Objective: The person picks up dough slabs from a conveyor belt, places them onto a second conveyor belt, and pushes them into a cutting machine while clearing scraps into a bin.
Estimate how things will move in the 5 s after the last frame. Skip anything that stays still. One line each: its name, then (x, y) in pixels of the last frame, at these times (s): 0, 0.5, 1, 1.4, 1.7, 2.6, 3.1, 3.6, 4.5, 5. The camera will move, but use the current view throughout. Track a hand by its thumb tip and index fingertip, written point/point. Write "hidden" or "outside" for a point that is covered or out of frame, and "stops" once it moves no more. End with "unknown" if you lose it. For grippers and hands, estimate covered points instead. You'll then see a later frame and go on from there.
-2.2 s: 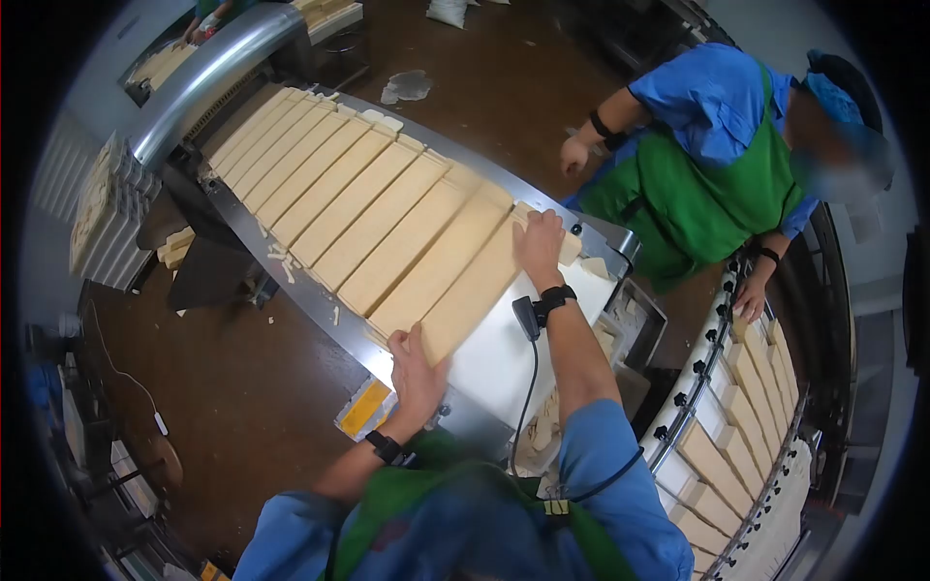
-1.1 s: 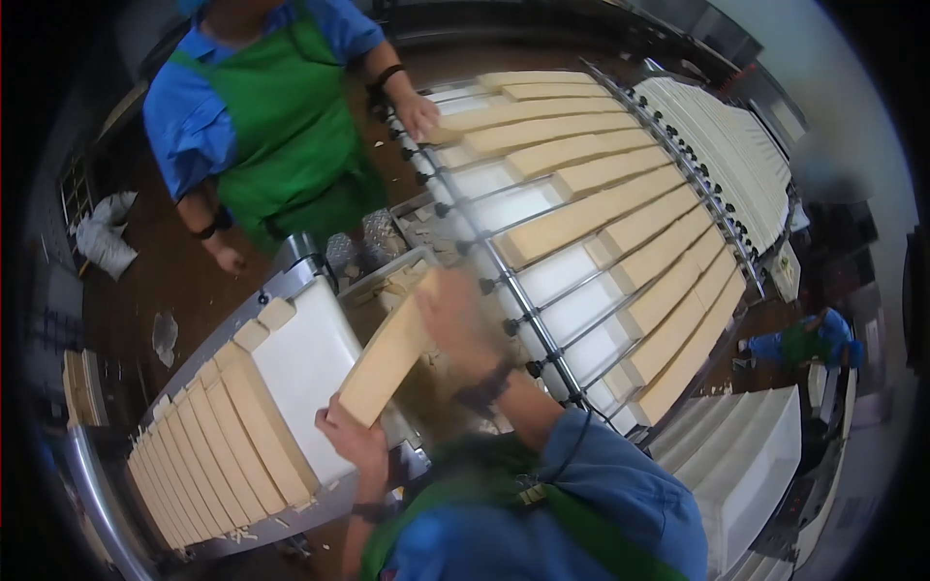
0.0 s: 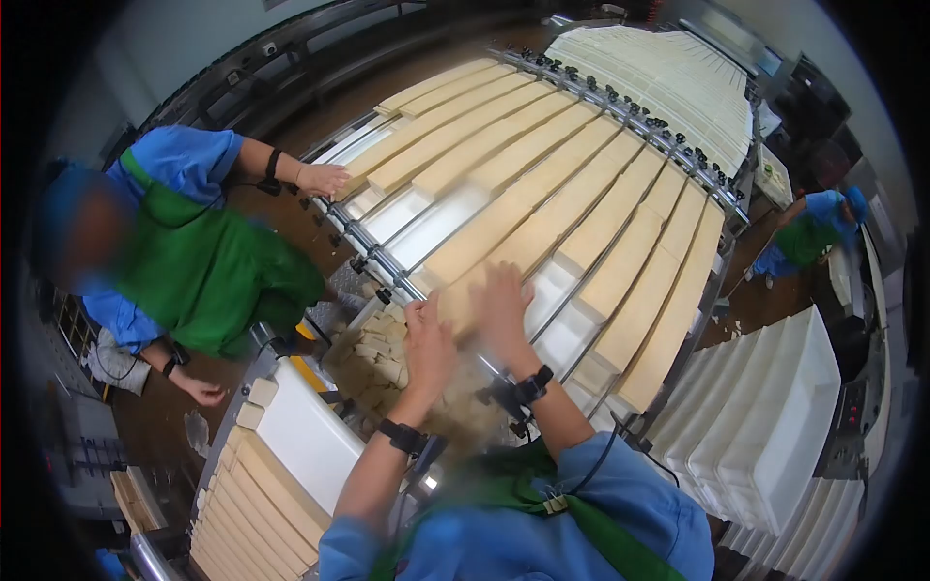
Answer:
long rectangular dough slab: (481, 283) (502, 268) stops
left hand: (450, 325)/(437, 289) (408, 356)/(405, 317) (431, 457)/(427, 437) (431, 483)/(430, 462) (433, 491)/(432, 471) (432, 494)/(426, 471) (431, 493)/(423, 471) (430, 493)/(424, 473) (430, 495)/(421, 473) (398, 527)/(384, 509)
right hand: (471, 288)/(494, 262) (434, 336)/(435, 299) (429, 340)/(421, 326) (432, 340)/(422, 326) (432, 340)/(421, 326) (435, 336)/(423, 325) (436, 332)/(425, 322) (435, 336)/(423, 328) (432, 333)/(426, 327) (442, 327)/(428, 295)

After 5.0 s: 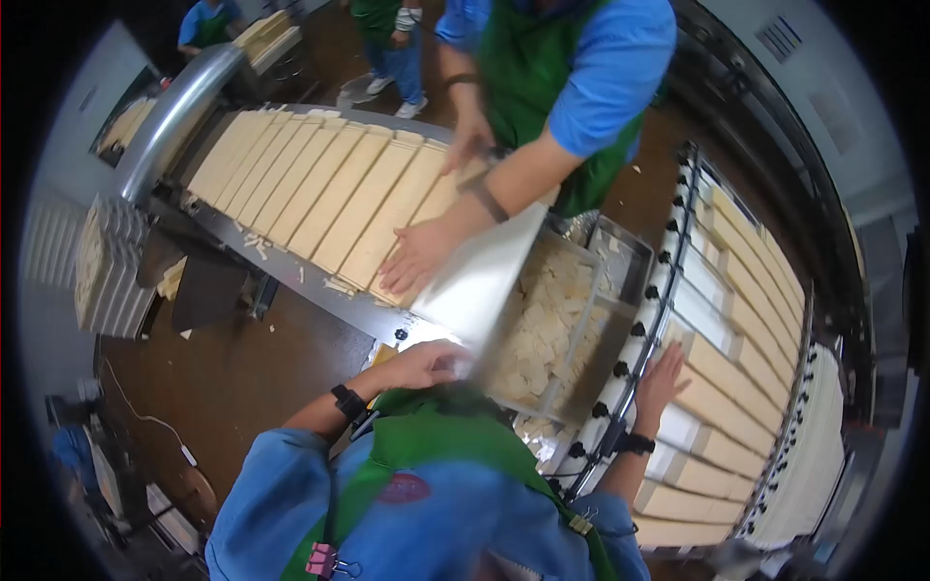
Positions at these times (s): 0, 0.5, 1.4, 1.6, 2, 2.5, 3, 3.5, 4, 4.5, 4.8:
long rectangular dough slab: (381, 215) (381, 215) (402, 213) (447, 231) (494, 265) (653, 408) (661, 415) (676, 424) (710, 419) stops
long rectangular dough slab: (355, 203) (355, 203) (355, 203) (355, 203) (355, 203) (355, 203) (355, 203) (355, 203) (355, 203) (414, 207) (466, 241)
left hand: (451, 377)/(466, 355) (368, 280)/(341, 264) (387, 277)/(356, 248) (408, 277)/(386, 239) (438, 297)/(429, 250) (626, 416)/(656, 378) (657, 410)/(675, 380) (579, 352)/(596, 325) (394, 289)/(359, 260) (404, 280)/(371, 249) (425, 290)/(406, 248)
right hand: (651, 360)/(675, 342) (416, 224)/(417, 186) (428, 166)/(447, 158) (487, 185)/(509, 185) (544, 245)/(566, 247) (717, 426)/(713, 428) (668, 413)/(691, 419) (642, 403)/(676, 399) (457, 180)/(465, 159) (442, 169)/(458, 165) (514, 214)/(533, 214)

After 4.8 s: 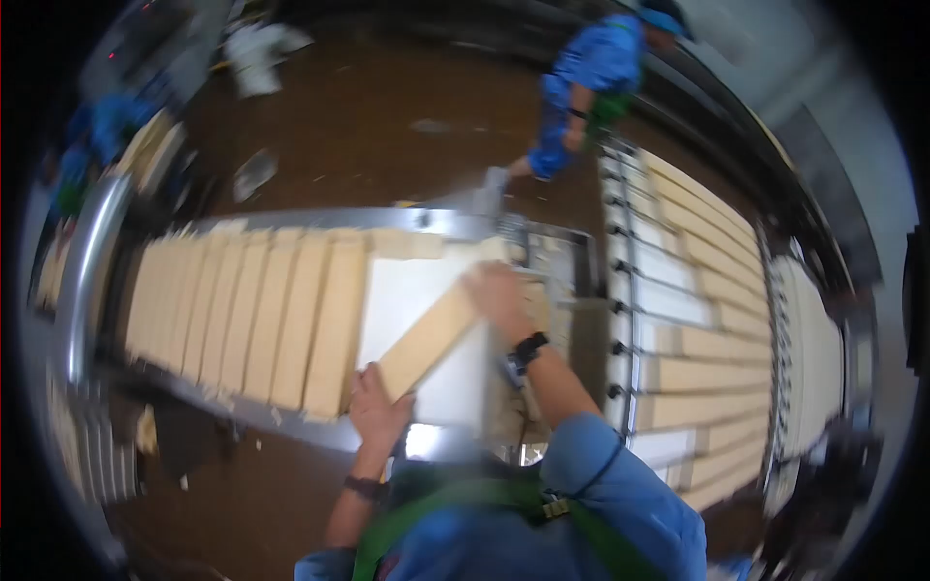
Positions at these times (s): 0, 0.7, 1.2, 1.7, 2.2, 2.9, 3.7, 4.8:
long rectangular dough slab: (427, 338) (659, 299) (702, 304) (708, 309) stops
long rectangular dough slab: (336, 327) (336, 327) (336, 327) (336, 327) (336, 327) (431, 341) (646, 258) (686, 273)
left hand: (407, 399)/(371, 367) (603, 319)/(623, 279) (682, 319)/(689, 277) (650, 297)/(646, 294) (396, 397)/(360, 381) (411, 402)/(372, 371) (614, 271)/(632, 234) (597, 273)/(590, 253)
right hand: (461, 285)/(479, 276) (703, 288)/(712, 284) (703, 305)/(725, 297) (698, 338)/(719, 316) (471, 293)/(467, 266) (456, 277)/(472, 263) (693, 252)/(704, 251) (649, 287)/(660, 266)

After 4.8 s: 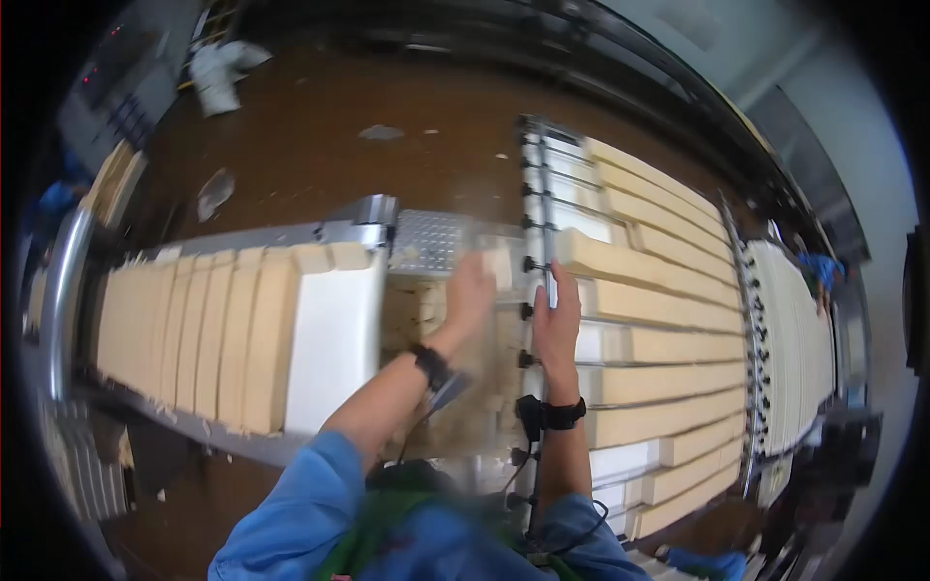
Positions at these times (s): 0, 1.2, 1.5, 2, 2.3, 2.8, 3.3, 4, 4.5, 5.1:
long rectangular dough slab: (269, 344) (318, 357) (400, 394) (608, 486) (628, 484) (654, 499) stops
long rectangular dough slab: (237, 341) (237, 341) (237, 341) (237, 341) (237, 341) (237, 341) (237, 341) (284, 362) (393, 435) (585, 526)
left hand: (488, 275)/(481, 253) (311, 414)/(275, 380) (348, 425)/(327, 390) (563, 519)/(586, 472) (587, 483)/(600, 439) (467, 458)/(481, 425) (262, 422)/(223, 409) (273, 411)/(245, 384) (333, 443)/(317, 407) (545, 549)/(566, 526)
right hand: (541, 289)/(555, 261) (348, 292)/(368, 283) (451, 352)/(479, 339) (655, 455)/(659, 454) (635, 467)/(663, 462) (561, 462)/(594, 439) (263, 299)/(260, 273) (321, 295)/(342, 282) (460, 426)/(487, 418) (645, 490)/(642, 493)

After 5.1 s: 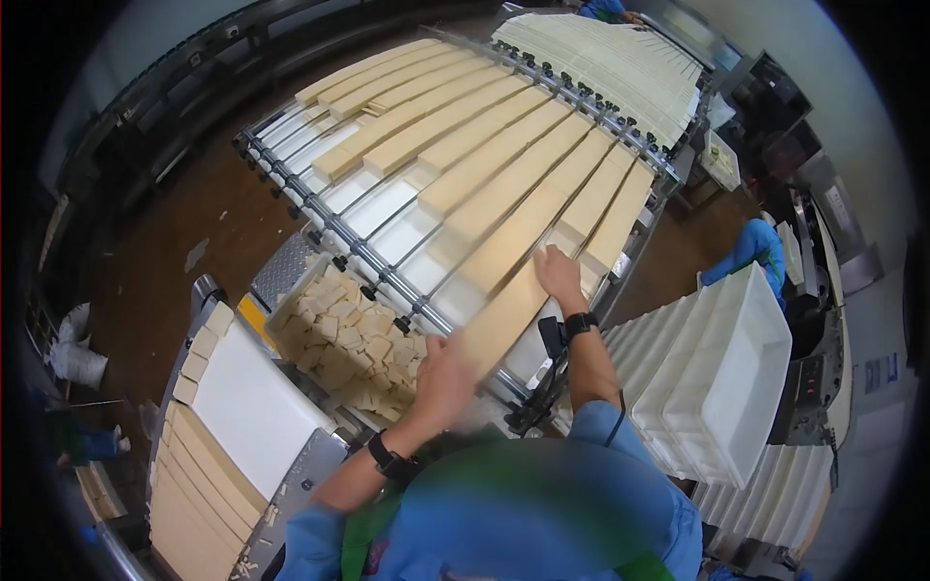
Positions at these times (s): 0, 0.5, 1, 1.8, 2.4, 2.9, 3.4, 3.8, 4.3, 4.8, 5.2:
long rectangular dough slab: (501, 318) (528, 289) (529, 287) (515, 305) (521, 298) (527, 287) (542, 271) (538, 274) (540, 260) stops
small dough scrap: hidden hidden hidden hidden hidden (560, 222) (621, 205) (588, 284) hidden hidden hidden
left hand: (472, 364)/(463, 330) (502, 331)/(487, 298) (515, 339)/(493, 300) (495, 356)/(488, 324) (497, 362)/(478, 318) (499, 364)/(480, 316) (520, 333)/(500, 295) (489, 324)/(488, 286) (284, 455)/(255, 460) (250, 492)/(229, 508) (250, 482)/(227, 496)
right hand: (538, 247)/(547, 254) (553, 251)/(571, 236) (557, 232)/(574, 214) (538, 240)/(557, 248) (563, 231)/(563, 232) (560, 229)/(561, 229) (610, 208)/(619, 202) (590, 274)/(586, 262) (329, 364)/(319, 340) (178, 423)/(170, 410) (187, 408)/(188, 392)

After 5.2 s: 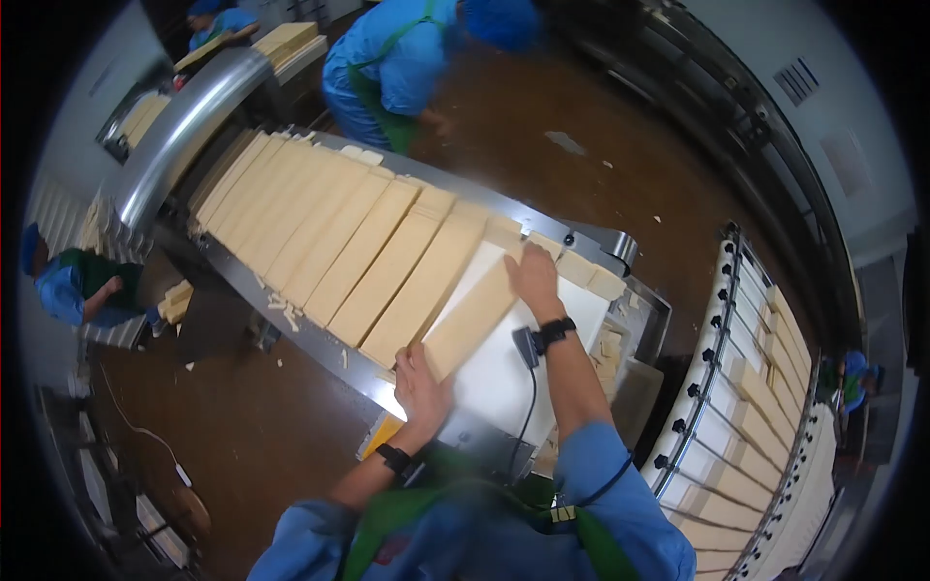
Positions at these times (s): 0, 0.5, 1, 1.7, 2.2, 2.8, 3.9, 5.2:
long rectangular dough slab: (471, 320) (552, 382) (648, 575) outside outside outside stops
long rectangular dough slab: (424, 286) (424, 286) (424, 286) (424, 286) (424, 286) (424, 286) (531, 348) (733, 440)
left hand: (451, 377)/(419, 343) (485, 403)/(490, 355) (625, 575)/(665, 558) outside/(641, 580) outside/(653, 566) (510, 420)/(497, 391) (486, 395)/(469, 348) (725, 432)/(741, 396)
right hand: (507, 257)/(523, 253) (607, 377)/(626, 377) outside outside outside/(652, 579) (647, 502)/(679, 480) (582, 309)/(599, 307) (749, 438)/(756, 448)

